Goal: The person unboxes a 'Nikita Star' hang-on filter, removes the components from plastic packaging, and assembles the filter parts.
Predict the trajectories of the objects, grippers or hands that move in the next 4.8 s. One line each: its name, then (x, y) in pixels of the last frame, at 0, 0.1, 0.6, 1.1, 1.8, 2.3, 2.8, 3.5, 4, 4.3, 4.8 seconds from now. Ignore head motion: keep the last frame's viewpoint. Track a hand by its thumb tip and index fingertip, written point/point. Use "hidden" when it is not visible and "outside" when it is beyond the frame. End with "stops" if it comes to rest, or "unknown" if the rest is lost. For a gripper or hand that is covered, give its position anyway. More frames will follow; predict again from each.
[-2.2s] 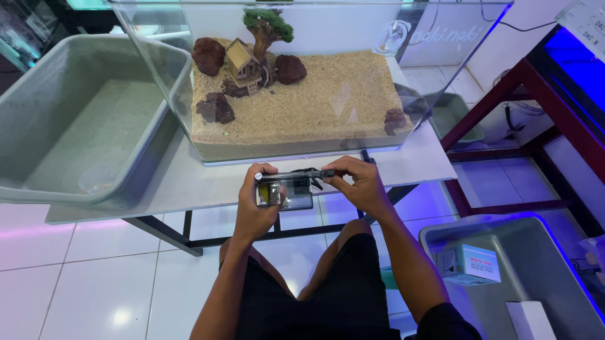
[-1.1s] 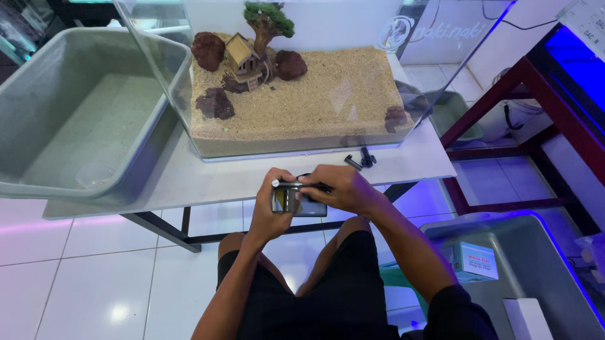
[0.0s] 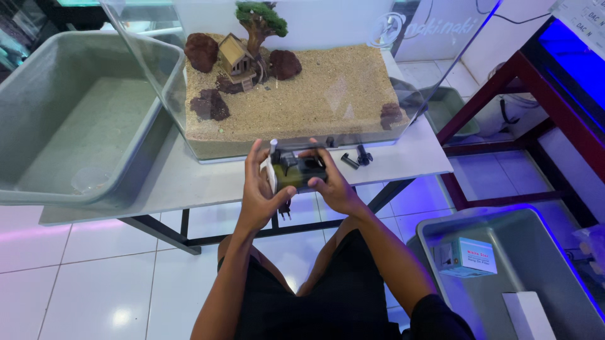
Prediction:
hang-on filter with white lid, intake pipe and cord: (295, 171) (294, 165) (265, 163) (257, 162) (256, 168) (250, 168) (251, 168) (256, 168) (253, 169) (259, 169) (263, 170)
short dark plastic tube: (350, 161) (350, 161) hidden hidden (322, 148) (315, 158) (308, 154) (304, 151) (298, 150) (300, 148) (303, 147)
left hand: (297, 193)/(260, 147) (301, 188)/(258, 145) (262, 172)/(241, 151) (243, 167)/(233, 146) (243, 169)/(234, 145) (237, 173)/(229, 145) (250, 179)/(226, 149) (264, 181)/(229, 152) (257, 174)/(231, 155) (267, 178)/(234, 159) (271, 178)/(238, 160)
right hand: (310, 189)/(309, 149) (307, 181)/(306, 147) (341, 161)/(339, 154) (335, 164)/(332, 161) (332, 153)/(331, 139) (318, 167)/(316, 147) (307, 165)/(305, 158) (313, 163)/(311, 150) (296, 173)/(307, 142) (293, 167)/(305, 145) (298, 168)/(310, 154)

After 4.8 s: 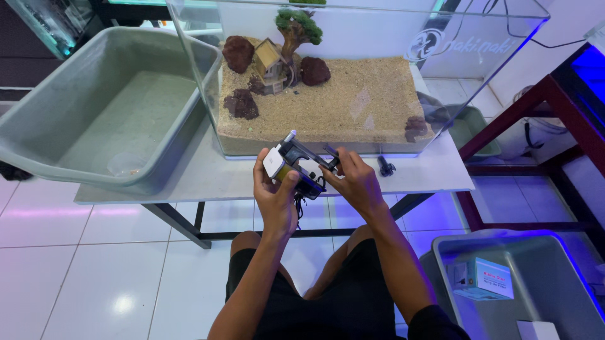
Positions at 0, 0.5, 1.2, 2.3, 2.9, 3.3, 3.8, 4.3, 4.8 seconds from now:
hang-on filter with white lid, intake pipe and cord: (289, 171) (294, 182) (293, 198) (298, 204) (302, 205) (295, 183) (298, 173) (306, 171) (307, 176)
short dark plastic tube: (332, 152) (335, 160) (331, 174) (346, 194) (351, 194) (350, 175) (345, 159) (355, 172) (352, 182)
black skimmer piece with round head: (386, 167) (386, 167) (386, 167) (386, 167) (386, 167) (386, 167) (384, 167) (374, 158) (361, 155)
left hand: (297, 179)/(266, 159) (322, 197)/(290, 165) (321, 219)/(295, 181) (325, 227)/(298, 208) (329, 225)/(300, 207) (317, 193)/(290, 177) (308, 170)/(286, 155) (325, 179)/(303, 154) (326, 187)/(306, 158)
right hand: (323, 173)/(336, 160) (328, 170)/(332, 156) (334, 181)/(325, 172) (349, 212)/(334, 188) (351, 210)/(341, 190) (381, 186)/(352, 159) (380, 177)/(382, 163) (369, 171)/(382, 146) (355, 168)/(354, 147)

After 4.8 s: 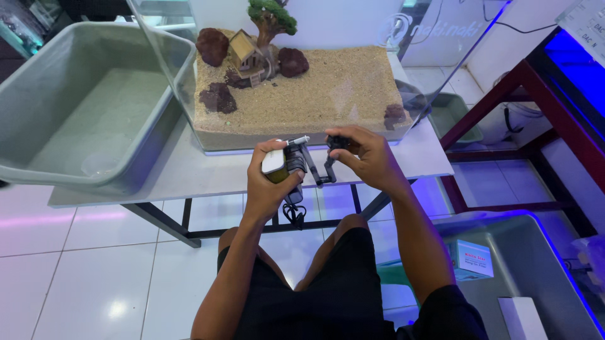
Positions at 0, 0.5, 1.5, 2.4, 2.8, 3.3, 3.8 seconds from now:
hang-on filter with white lid, intake pipe and cord: (285, 168) (278, 171) (301, 180) (307, 183) (306, 183) (274, 169) (238, 168)
short dark plastic tube: (330, 172) (324, 175) (342, 197) (348, 202) (346, 202) (323, 171) (283, 146)
black skimmer piece with round head: (337, 144) (328, 149) (334, 141) (347, 131) (342, 149) (349, 155) (319, 176)
left hand: (304, 178)/(283, 150) (298, 181)/(278, 153) (308, 183)/(305, 158) (315, 191)/(313, 164) (313, 191)/(311, 165) (281, 171)/(270, 147) (238, 163)/(221, 148)
right hand: (332, 158)/(330, 136) (322, 162)/(317, 141) (326, 154)/(325, 134) (345, 137)/(347, 119) (334, 158)/(325, 147) (339, 158)/(334, 155) (301, 184)/(300, 172)

